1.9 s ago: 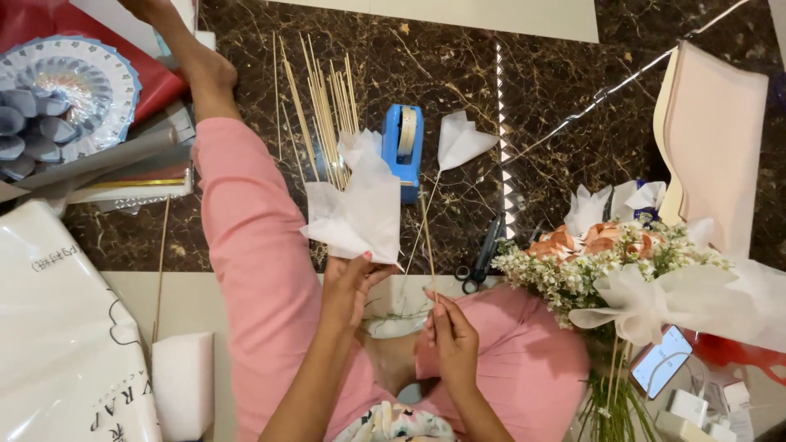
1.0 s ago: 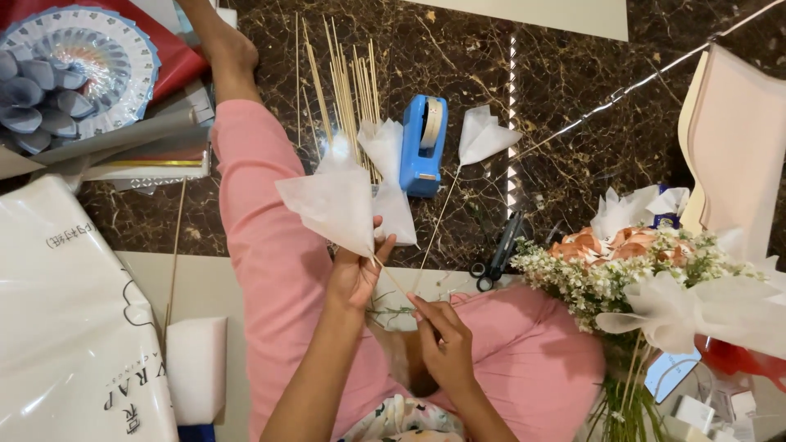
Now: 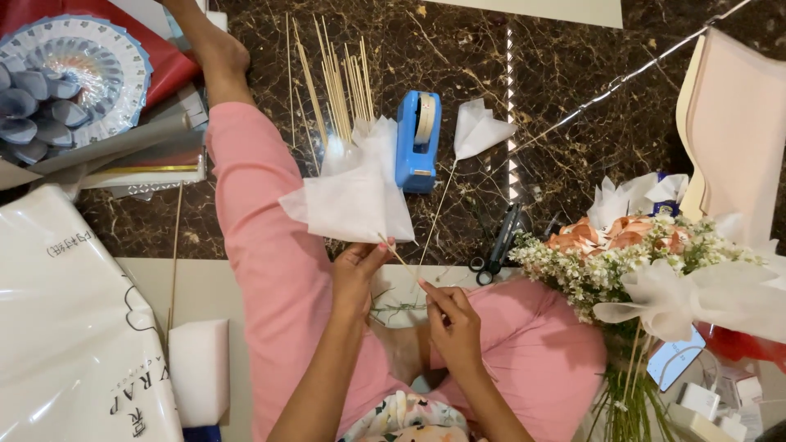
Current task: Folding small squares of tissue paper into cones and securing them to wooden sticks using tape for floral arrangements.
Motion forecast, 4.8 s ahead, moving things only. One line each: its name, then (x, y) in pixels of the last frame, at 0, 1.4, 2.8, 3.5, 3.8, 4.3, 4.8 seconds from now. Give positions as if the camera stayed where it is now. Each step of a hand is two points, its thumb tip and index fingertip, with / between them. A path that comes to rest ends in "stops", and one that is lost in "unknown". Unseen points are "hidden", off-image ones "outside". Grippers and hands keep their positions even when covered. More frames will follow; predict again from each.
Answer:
white tissue paper cone: (345, 205) (297, 214) (372, 274) (384, 263) (392, 249) (392, 234) (396, 235)
thin wooden stick: (419, 281) (383, 253) (494, 215) (497, 202) (495, 194) (503, 190) (509, 195)
left hand: (383, 250)/(384, 239) (355, 229)/(352, 233) (406, 247)/(406, 246) (416, 236)/(413, 236) (424, 221)/(420, 220) (427, 203)/(424, 206) (435, 205)/(432, 208)
right hand: (431, 309)/(421, 283) (361, 248)/(358, 238) (424, 240)/(421, 242) (426, 225)/(425, 202) (432, 166)/(434, 166) (444, 192)/(443, 185) (446, 210)/(459, 193)

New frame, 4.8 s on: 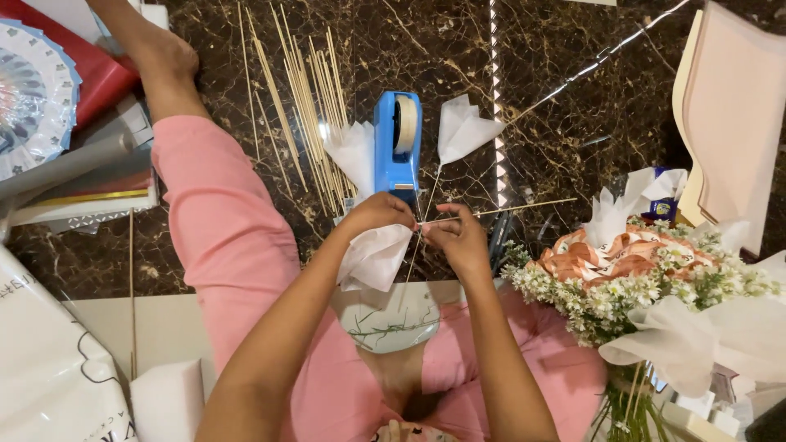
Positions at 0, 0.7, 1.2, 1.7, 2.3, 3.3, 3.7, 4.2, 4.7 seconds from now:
white tissue paper cone: (375, 255) (374, 254) (373, 253) (372, 252) (373, 257) (374, 249) (374, 249) (346, 267) (181, 339)
thin wooden stick: (496, 211) (498, 212) (512, 188) (521, 201) (508, 198) (477, 220) (476, 226) (483, 229) (431, 278)
left hand: (416, 221)/(413, 223) (411, 224)/(413, 227) (410, 221)/(412, 221) (410, 219)/(411, 220) (408, 222)/(406, 222) (398, 223)/(398, 222) (397, 222)/(396, 221) (385, 233)/(386, 231) (310, 311)/(309, 311)
right hand: (428, 231)/(441, 210) (424, 227)/(433, 215) (422, 223)/(438, 202) (422, 220)/(449, 219) (417, 221)/(439, 222) (411, 191)/(433, 190) (414, 195)/(431, 189) (404, 221)/(429, 193) (324, 287)/(346, 237)

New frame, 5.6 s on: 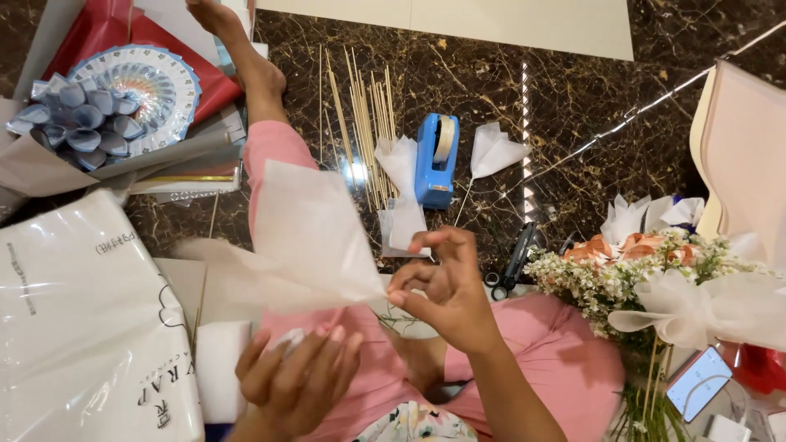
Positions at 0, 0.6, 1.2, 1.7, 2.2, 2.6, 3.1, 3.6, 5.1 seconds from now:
white tissue paper cone: (305, 246) (313, 309) (310, 350) (323, 292) (338, 249) (361, 255) (327, 280) (312, 305) (337, 263)
thin wooden stick: hidden hidden hidden (435, 331) (434, 351) (433, 367) (427, 365) (421, 362) (427, 367)
left hand: (356, 336)/(340, 335) (325, 242)/(315, 228) outside (310, 154)/(284, 139) (390, 303)/(392, 293) (392, 328)/(386, 310) (402, 317)/(384, 269) (389, 324)/(375, 279) (395, 313)/(391, 280)
right hand: (397, 303)/(430, 237) (393, 315)/(402, 295) (395, 314)/(392, 306) (413, 307)/(412, 295) (407, 307)/(409, 296) (406, 324)/(401, 311) (402, 315)/(404, 301) (399, 312)/(394, 305) (400, 309)/(394, 315)

